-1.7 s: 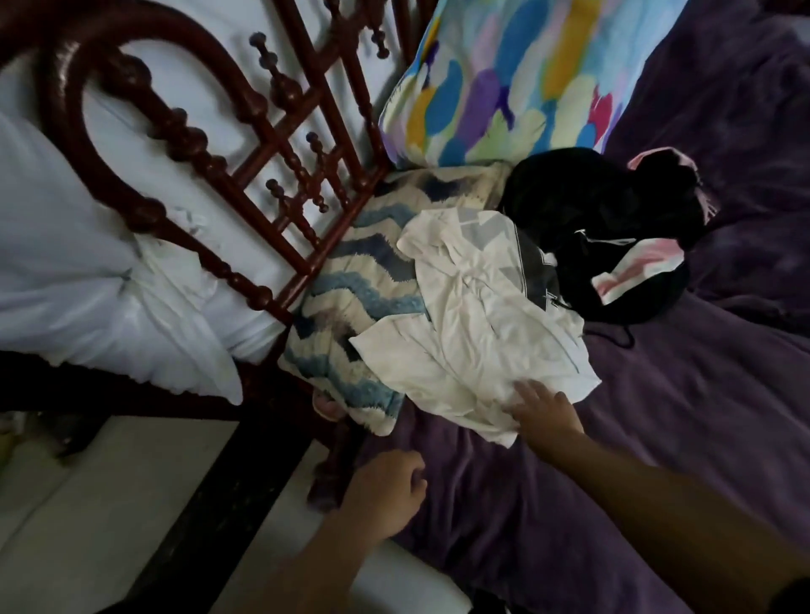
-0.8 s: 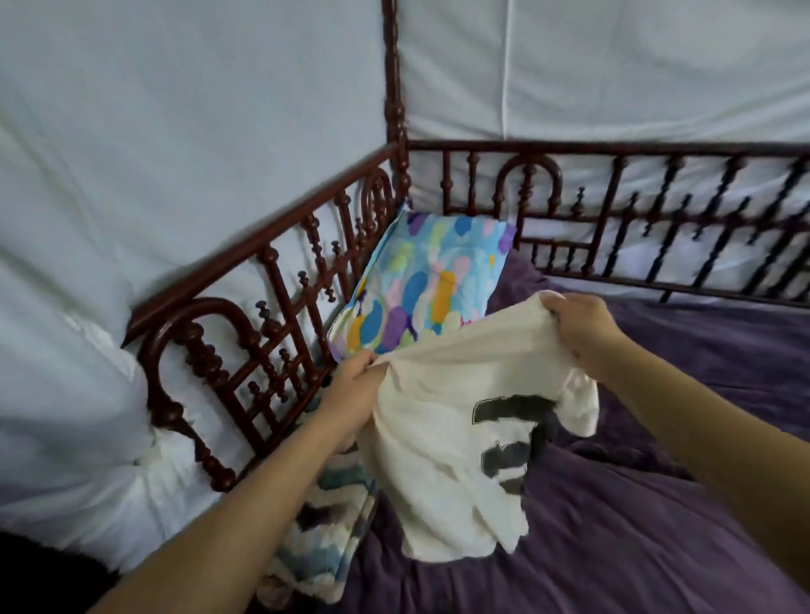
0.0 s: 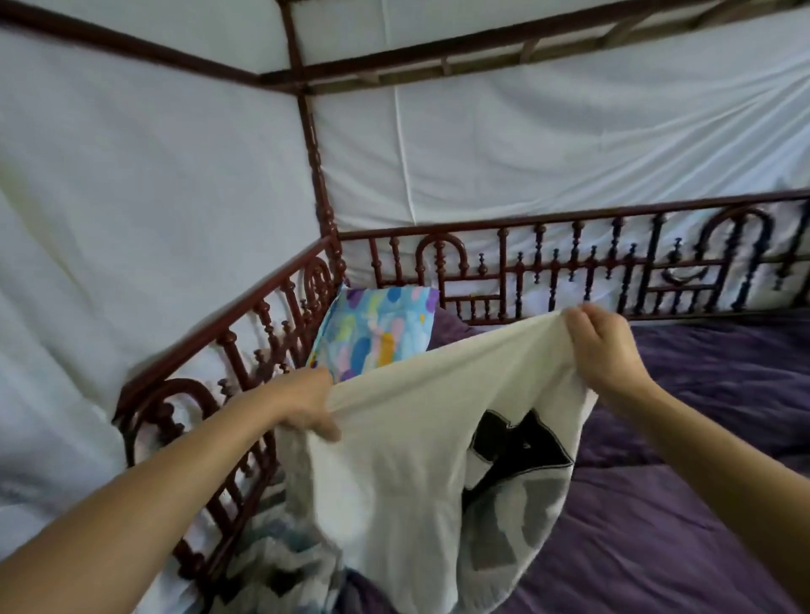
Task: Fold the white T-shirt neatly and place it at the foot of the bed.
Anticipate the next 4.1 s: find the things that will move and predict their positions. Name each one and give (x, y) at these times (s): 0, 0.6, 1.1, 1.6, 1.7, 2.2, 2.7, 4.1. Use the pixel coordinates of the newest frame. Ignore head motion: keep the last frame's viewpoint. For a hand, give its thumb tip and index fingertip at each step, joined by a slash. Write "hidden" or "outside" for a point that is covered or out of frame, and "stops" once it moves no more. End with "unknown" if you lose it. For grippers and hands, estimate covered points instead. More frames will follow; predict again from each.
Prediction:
white printed T-shirt: (437, 462) (697, 471) (753, 442) (706, 384) (727, 394) (756, 481) outside outside
left hand: (337, 439)/(321, 406) (744, 319)/(742, 334) (764, 331)/(715, 293) (583, 217)/(575, 237) (599, 196)/(591, 217) (778, 284)/(753, 293) outside outside
right hand: (571, 307)/(573, 334) outside outside outside outside outside outside outside

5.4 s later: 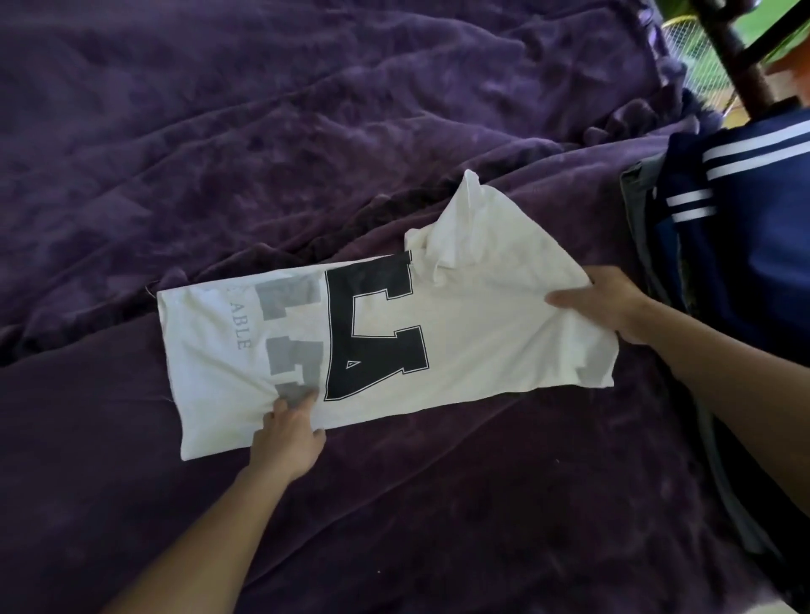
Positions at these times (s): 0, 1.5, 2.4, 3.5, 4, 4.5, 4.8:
white printed T-shirt: (392, 335) (320, 342) (312, 349) (249, 362) (248, 372) (176, 514) outside
left hand: (318, 425)/(313, 387) (352, 433)/(352, 385) (323, 387)/(323, 353) (225, 419)/(228, 399) (226, 328)/(208, 311) (75, 547)/(69, 536) outside
right hand: (545, 302)/(548, 291) (388, 210)/(402, 197) (404, 289)/(424, 287) (237, 291)/(240, 254) (294, 316)/(297, 300) (273, 449)/(272, 424) outside

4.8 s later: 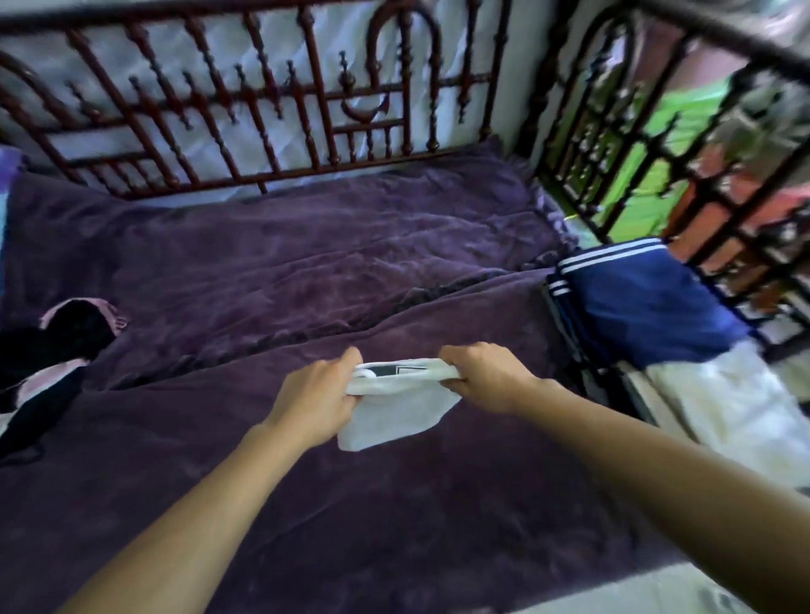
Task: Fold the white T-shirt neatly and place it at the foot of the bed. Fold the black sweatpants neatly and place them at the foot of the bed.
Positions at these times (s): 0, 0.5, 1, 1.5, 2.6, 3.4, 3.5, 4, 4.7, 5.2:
white printed T-shirt: (399, 403) outside (792, 421) (756, 435) stops
black sweatpants with pink stripes: hidden hidden hidden hidden (11, 376) (11, 376) (11, 376) (11, 376) outside outside
left hand: (358, 385)/(355, 374) (737, 444)/(721, 430) (699, 360)/(675, 329) (674, 395)/(665, 361) outside outside outside outside outside outside
right hand: (442, 380)/(446, 370) outside (756, 350)/(756, 324) (712, 387)/(709, 358) (67, 590)/(76, 537) outside outside outside outside outside

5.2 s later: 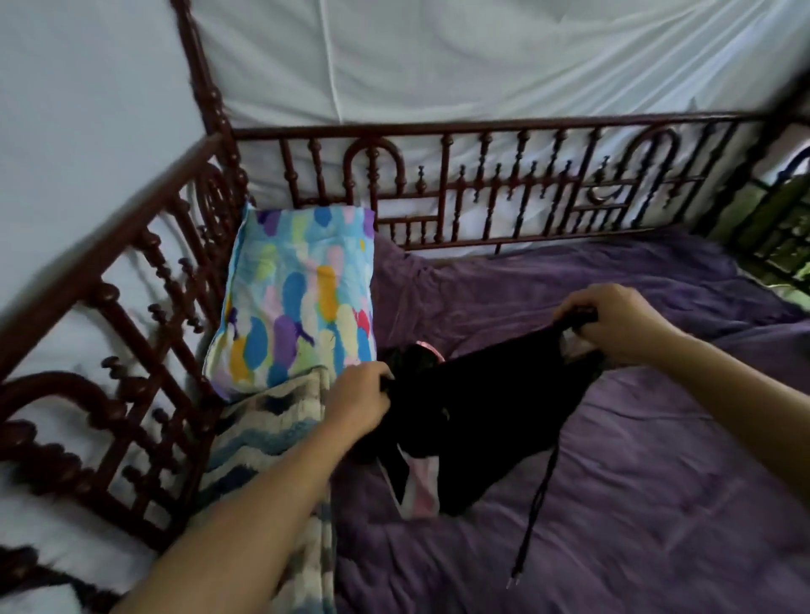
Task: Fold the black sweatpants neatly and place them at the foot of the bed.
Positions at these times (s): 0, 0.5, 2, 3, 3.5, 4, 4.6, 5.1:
black sweatpants with pink stripes: (478, 411) (516, 252) outside (727, 439) (680, 436) (711, 433) (710, 450) (749, 465)
left hand: (383, 390)/(396, 381) (394, 104)/(408, 97) outside (545, 444)/(517, 425) (503, 416)/(503, 416) (550, 482)/(544, 467) (718, 519)/(713, 508) (780, 582)/(788, 568)
right hand: (585, 332)/(550, 325) outside outside (660, 418)/(648, 411) (614, 388)/(612, 380) (661, 492)/(646, 480) outside outside

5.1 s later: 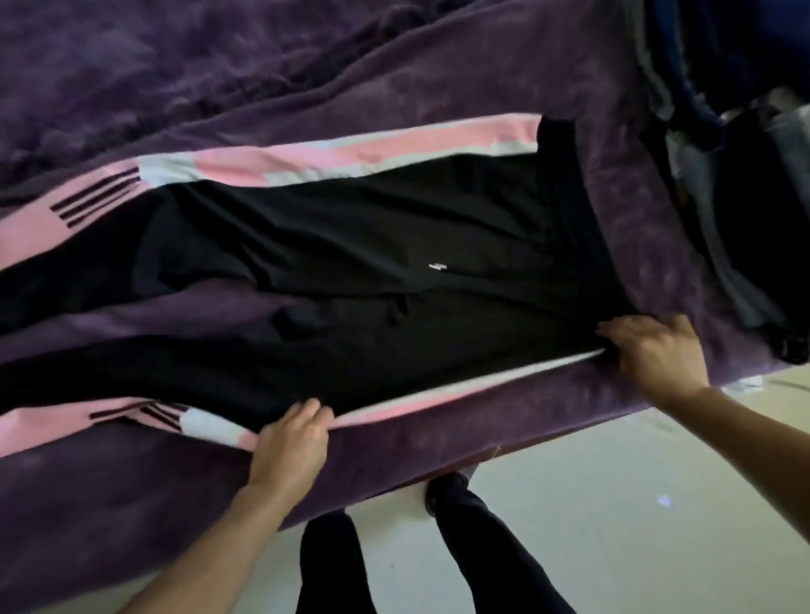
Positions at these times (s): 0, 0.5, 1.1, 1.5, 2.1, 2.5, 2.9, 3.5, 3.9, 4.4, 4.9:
black sweatpants with pink stripes: (335, 291) (316, 254) (307, 236) (292, 229) (187, 240) (214, 228) (218, 217) (352, 239) (358, 229) (273, 221) (309, 245)
left hand: (309, 461)/(317, 446) (223, 260)/(226, 254) (233, 202)/(215, 188) (46, 410)/outside outside outside outside (291, 256)/(286, 221) (309, 266)/(299, 231) (227, 271)/(219, 257) (309, 255)/(322, 218)
right hand: (626, 347)/(605, 333) (595, 175)/(596, 164) (537, 156)/(553, 131) (315, 239)/(317, 232) (149, 194)/(162, 193) (139, 277)/(127, 235) (144, 237)/(153, 189) (483, 203)/(504, 179) (552, 164)/(557, 168) (266, 229)/(291, 202) (399, 203)/(410, 199)

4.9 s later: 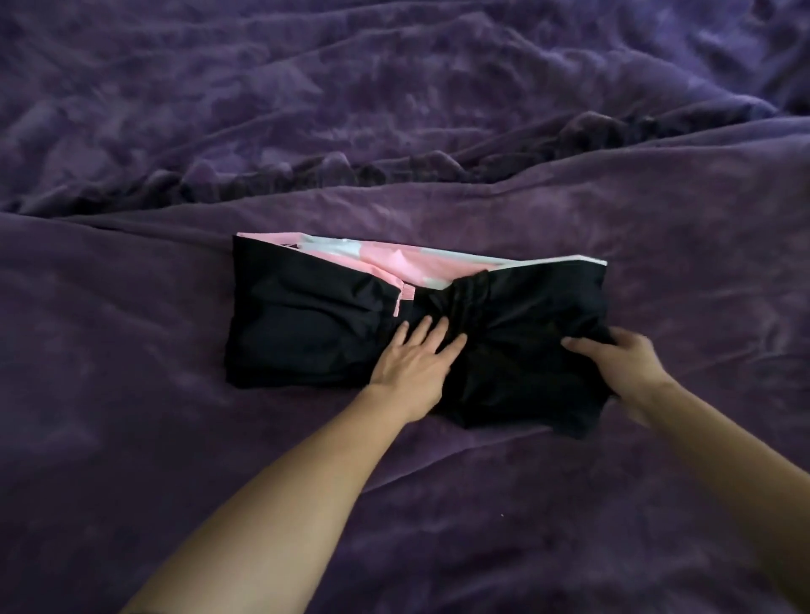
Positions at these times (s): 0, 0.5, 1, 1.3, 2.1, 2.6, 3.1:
black sweatpants with pink stripes: (424, 332) (329, 309) (350, 326) (349, 328) (557, 528) outside outside
left hand: (438, 363)/(460, 324) (176, 366)/(188, 346) (313, 292)/(310, 246) (306, 297)/(301, 246) (503, 561)/(500, 544) unknown
right hand: (560, 341)/(569, 336) (251, 313)/(277, 282) (342, 285)/(360, 235) (336, 297)/(360, 248) (678, 606)/(698, 528) unknown

